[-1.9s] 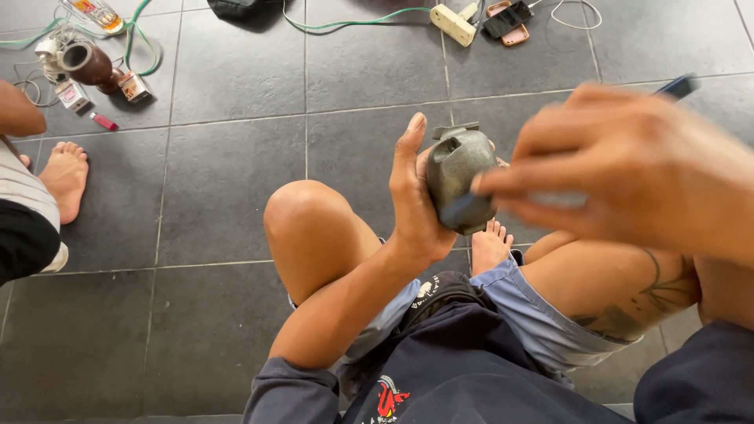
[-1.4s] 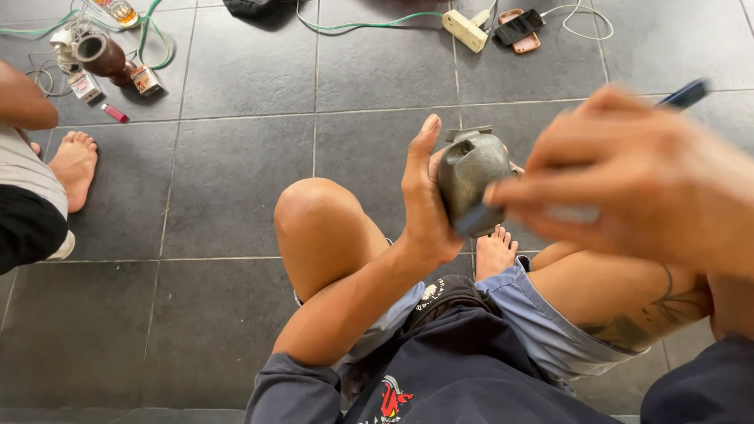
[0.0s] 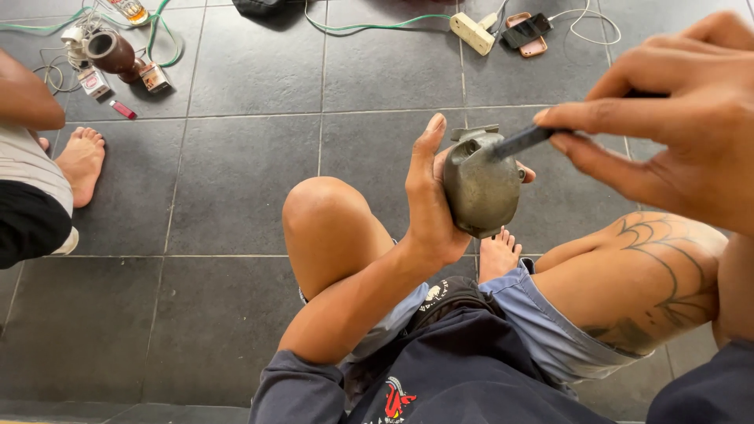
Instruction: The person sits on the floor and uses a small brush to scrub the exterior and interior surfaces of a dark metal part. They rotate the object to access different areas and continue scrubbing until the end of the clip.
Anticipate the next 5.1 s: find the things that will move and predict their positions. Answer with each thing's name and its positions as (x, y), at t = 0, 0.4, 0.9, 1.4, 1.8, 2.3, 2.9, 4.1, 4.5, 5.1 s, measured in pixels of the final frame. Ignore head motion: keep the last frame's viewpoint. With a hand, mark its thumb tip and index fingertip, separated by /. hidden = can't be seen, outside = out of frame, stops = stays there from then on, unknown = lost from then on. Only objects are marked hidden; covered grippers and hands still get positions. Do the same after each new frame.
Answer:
dark rounded metal part: (482, 183) (479, 181) (481, 182) (483, 183) (496, 194) (492, 189) (498, 195) (498, 192) (499, 189) (500, 186)
small dark blue brush: (613, 106) (608, 132) (605, 108) (586, 136) (580, 97) (604, 96) (614, 79) (619, 85) (632, 75) (615, 86)
left hand: (437, 117)/(508, 149) (435, 119)/(496, 145) (437, 118)/(504, 151) (441, 121)/(497, 154) (450, 125)/(523, 169) (453, 121)/(516, 164) (445, 132)/(528, 158) (439, 132)/(525, 162) (442, 129)/(525, 161) (438, 127)/(524, 154)
right hand: (547, 126)/(538, 120) (527, 171)/(514, 177) (555, 139)/(538, 124) (526, 179)/(506, 168) (530, 123)/(519, 113) (529, 122)/(518, 112) (566, 97)/(551, 81) (548, 121)/(535, 117) (553, 121)/(536, 107) (554, 115)/(536, 108)

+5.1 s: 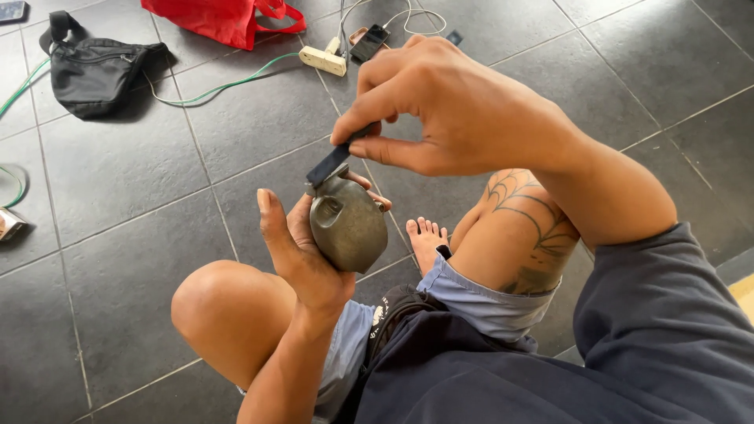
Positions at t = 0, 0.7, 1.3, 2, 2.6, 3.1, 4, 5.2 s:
small dark blue brush: (384, 108) (373, 141) (363, 130) (374, 129) (384, 107) (380, 118) (384, 121) (379, 132)
left hand: (262, 194)/(356, 183) (254, 195)/(348, 183) (252, 198)/(351, 183) (244, 199)/(348, 187) (252, 202)/(347, 187) (250, 202)/(340, 184) (249, 203)/(341, 186) (256, 206)/(349, 189)
right hand: (350, 149)/(333, 148) (346, 189)/(327, 184) (335, 173)/(319, 175) (344, 170)/(324, 169) (358, 148)/(344, 144) (348, 153)/(337, 151) (348, 161)/(333, 156) (349, 165)/(336, 166)

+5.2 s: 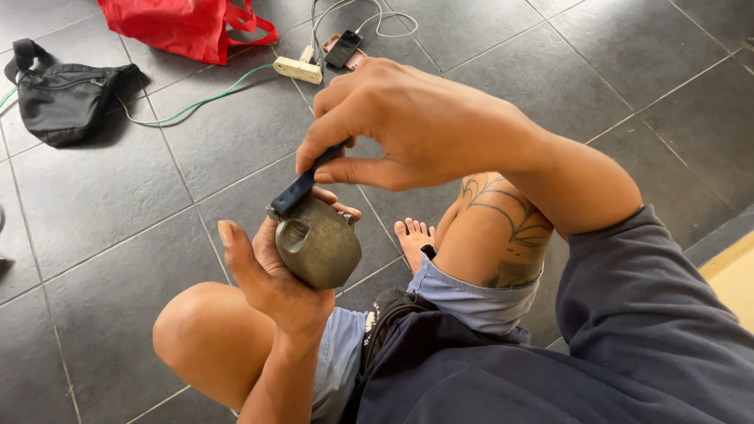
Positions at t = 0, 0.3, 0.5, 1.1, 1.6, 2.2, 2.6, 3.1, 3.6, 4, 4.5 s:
dark rounded metal part: (317, 239) (314, 239) (316, 239) (299, 237) (308, 240) (312, 240) stops
small dark blue brush: (343, 143) (343, 146) (341, 150) (352, 118) (341, 133) (342, 147) (340, 137) (338, 141) (335, 154) (353, 133) (340, 150)
left hand: (225, 226)/(321, 200) (222, 226)/(320, 200) (223, 225)/(320, 199) (201, 228)/(305, 200) (211, 233)/(312, 201) (221, 229)/(322, 205) (222, 231)/(319, 201) (226, 230)/(324, 201) (222, 229)/(325, 197) (226, 231)/(324, 207) (222, 240)/(322, 206)
right hand: (315, 178)/(302, 179) (319, 180)/(306, 178) (315, 183)/(301, 183) (317, 163)/(304, 158) (309, 174)/(297, 169) (313, 192)/(298, 188) (312, 178)/(300, 175) (312, 185)/(297, 183) (308, 204)/(287, 197) (323, 187)/(308, 181) (313, 191)/(300, 188)

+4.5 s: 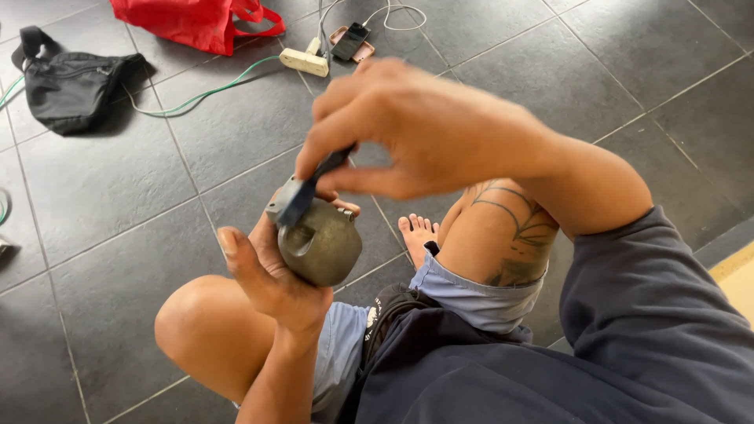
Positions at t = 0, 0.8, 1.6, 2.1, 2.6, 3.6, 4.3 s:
dark rounded metal part: (318, 237) (318, 232) (312, 219) (305, 217) (290, 222) (290, 222) (300, 217)
small dark blue brush: (345, 146) (354, 121) (367, 139) (362, 137) (347, 178) (359, 153) (354, 155)
left hand: (225, 235)/(326, 201) (251, 219)/(292, 226) (230, 189)/(315, 165) (241, 183)/(318, 174) (232, 190)/(296, 184) (237, 184)/(295, 183) (252, 179)/(304, 180)
right hand: (317, 186)/(305, 183) (344, 159)/(313, 149) (342, 183)/(314, 172) (329, 188)/(306, 179) (325, 240)/(302, 232) (340, 206)/(314, 207) (329, 211)/(302, 211)

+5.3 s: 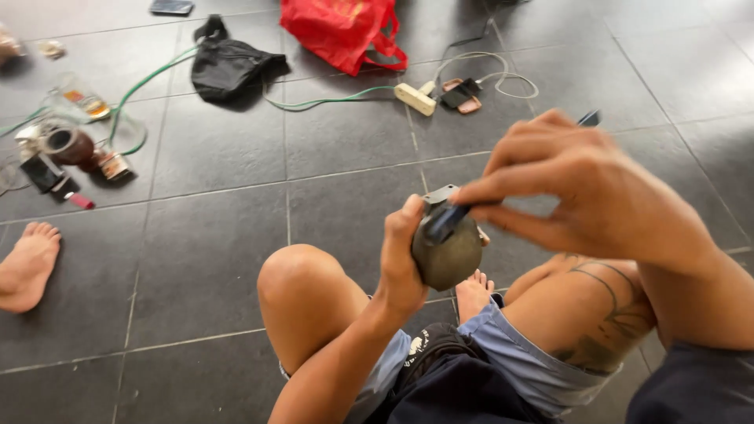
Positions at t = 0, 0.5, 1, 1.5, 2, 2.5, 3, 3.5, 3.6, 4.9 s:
dark rounded metal part: (448, 241) (437, 244) (431, 239) (428, 240) (429, 240) (426, 238) (428, 242) (427, 239) (424, 239) (432, 240)
small dark blue brush: (514, 177) (511, 186) (508, 177) (507, 184) (502, 198) (502, 174) (506, 163) (509, 162) (508, 174) (527, 159)
left hand: (411, 199)/(470, 206) (385, 206)/(443, 199) (377, 196)/(447, 202) (370, 199)/(444, 199) (368, 199)/(436, 197) (368, 196)/(446, 207) (369, 199)/(448, 212) (367, 198)/(450, 213) (366, 201)/(444, 207) (377, 194)/(459, 204)
right hand: (473, 216)/(453, 202) (475, 222)/(460, 210) (469, 207)/(457, 190) (467, 215)/(453, 198) (470, 221)/(452, 204) (460, 198)/(446, 186) (467, 185)/(453, 173) (469, 182)/(456, 169) (464, 199)/(450, 183) (482, 181)/(465, 167)

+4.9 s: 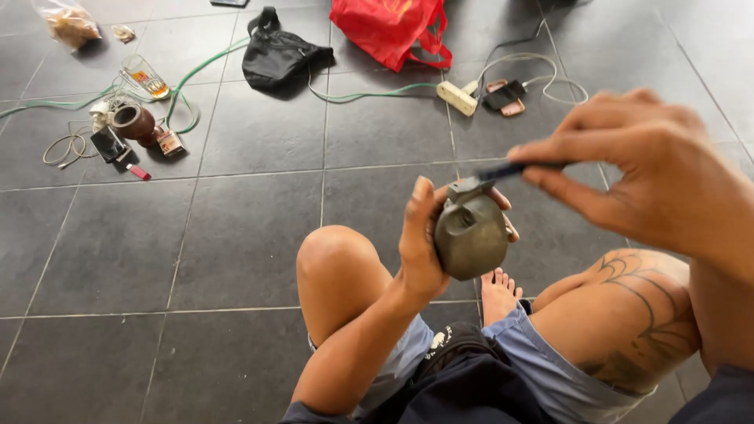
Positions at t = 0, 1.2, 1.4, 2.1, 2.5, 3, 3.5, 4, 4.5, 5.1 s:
dark rounded metal part: (470, 231) (468, 227) (462, 218) (457, 215) (462, 218) (457, 219) (460, 227) (411, 192) (410, 189) (454, 199)
small dark blue brush: (577, 157) (570, 195) (570, 213) (600, 159) (573, 164) (570, 158) (572, 171) (536, 282) (567, 358) (585, 177)
left hand: (420, 181)/(501, 199) (415, 184)/(494, 197) (409, 173)/(489, 192) (405, 172)/(480, 180) (406, 177)/(484, 180) (408, 178)/(478, 177) (417, 182)/(489, 194) (348, 159)/(422, 152) (341, 159)/(422, 154) (418, 159)/(478, 175)
right hand: (527, 175)/(512, 161) (521, 229)/(497, 204) (510, 258)/(488, 225) (528, 208)/(508, 185) (521, 199)/(500, 173) (520, 187)/(495, 161) (522, 206)/(493, 179) (538, 357)/(453, 227) (560, 318)/(480, 277) (556, 216)/(544, 213)

